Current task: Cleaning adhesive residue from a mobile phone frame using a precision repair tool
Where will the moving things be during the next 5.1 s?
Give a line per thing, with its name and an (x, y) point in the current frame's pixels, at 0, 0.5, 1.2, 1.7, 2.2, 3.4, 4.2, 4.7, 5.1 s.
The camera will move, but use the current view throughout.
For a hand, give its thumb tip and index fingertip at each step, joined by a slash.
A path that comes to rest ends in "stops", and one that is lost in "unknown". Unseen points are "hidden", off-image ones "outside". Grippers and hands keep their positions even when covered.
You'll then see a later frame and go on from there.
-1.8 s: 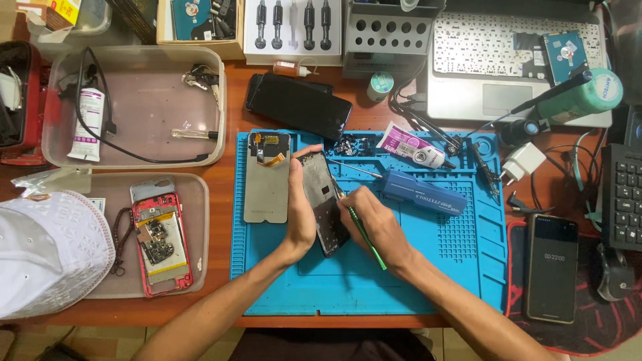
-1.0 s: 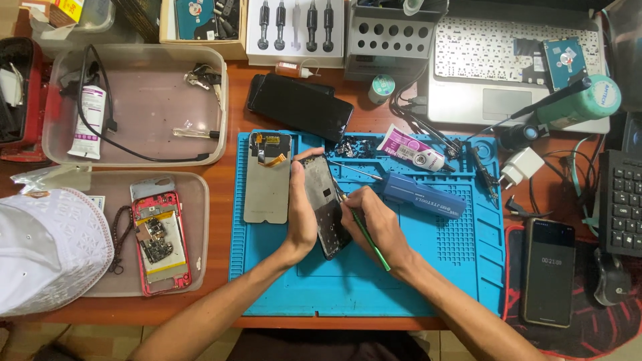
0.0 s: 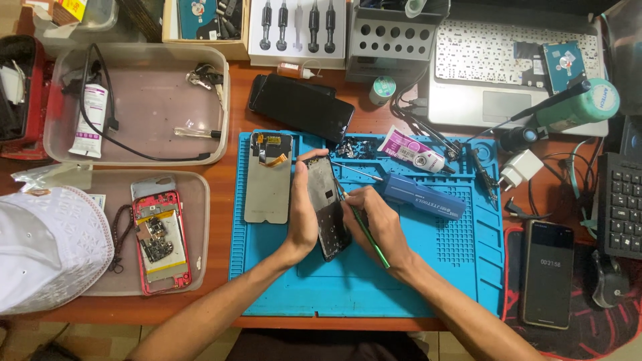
green-handled precision knife: (363, 228) (369, 240) (364, 232) (365, 228) (367, 237) (365, 234) (360, 235) (361, 232) (365, 236)

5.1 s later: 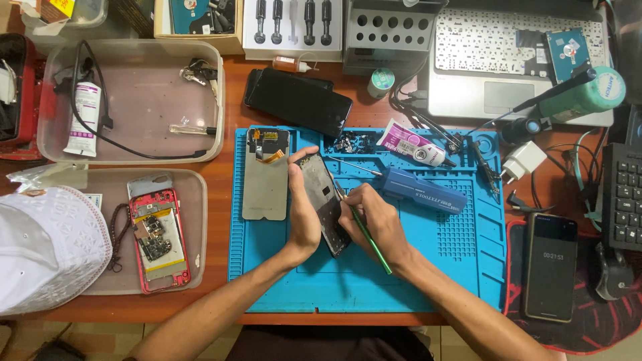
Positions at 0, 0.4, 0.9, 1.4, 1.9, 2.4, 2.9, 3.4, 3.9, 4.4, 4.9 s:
green-handled precision knife: (365, 233) (365, 233) (360, 231) (369, 230) (382, 244) (371, 232) (368, 230) (365, 226) (368, 223) (365, 239) (363, 231)
right hand: (343, 204)/(347, 205) (342, 204)/(345, 206) (336, 204)/(343, 204) (345, 201)/(350, 202) (360, 221)/(367, 218) (348, 202)/(351, 203) (344, 203)/(349, 206) (337, 201)/(344, 203) (339, 197)/(346, 199) (339, 207)/(342, 206) (339, 207)/(343, 205)

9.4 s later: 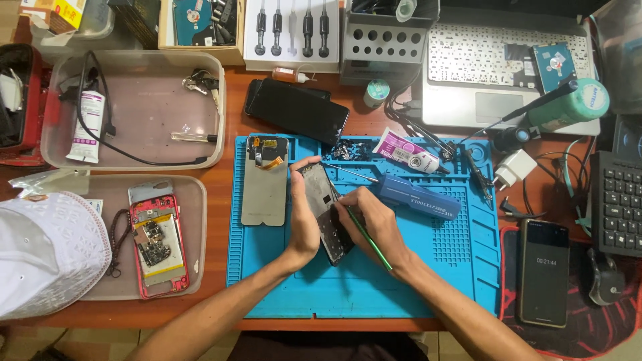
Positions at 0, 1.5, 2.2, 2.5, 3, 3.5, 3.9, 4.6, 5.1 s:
green-handled precision knife: (364, 232) (361, 229) (384, 220) (386, 222) (382, 220) (387, 224) (386, 222) (370, 223) (365, 224)
left hand: (288, 175)/(316, 160) (289, 174)/(318, 161) (281, 165)/(314, 147) (277, 165)/(312, 146) (285, 166)/(320, 151) stops
right hand: (336, 202)/(341, 204) (335, 202)/(340, 202) (361, 190)/(357, 198) (362, 193)/(358, 201) (361, 190)/(359, 198) (364, 192)/(361, 202) (364, 192)/(360, 201) (349, 201)/(354, 198) (343, 203)/(347, 202)

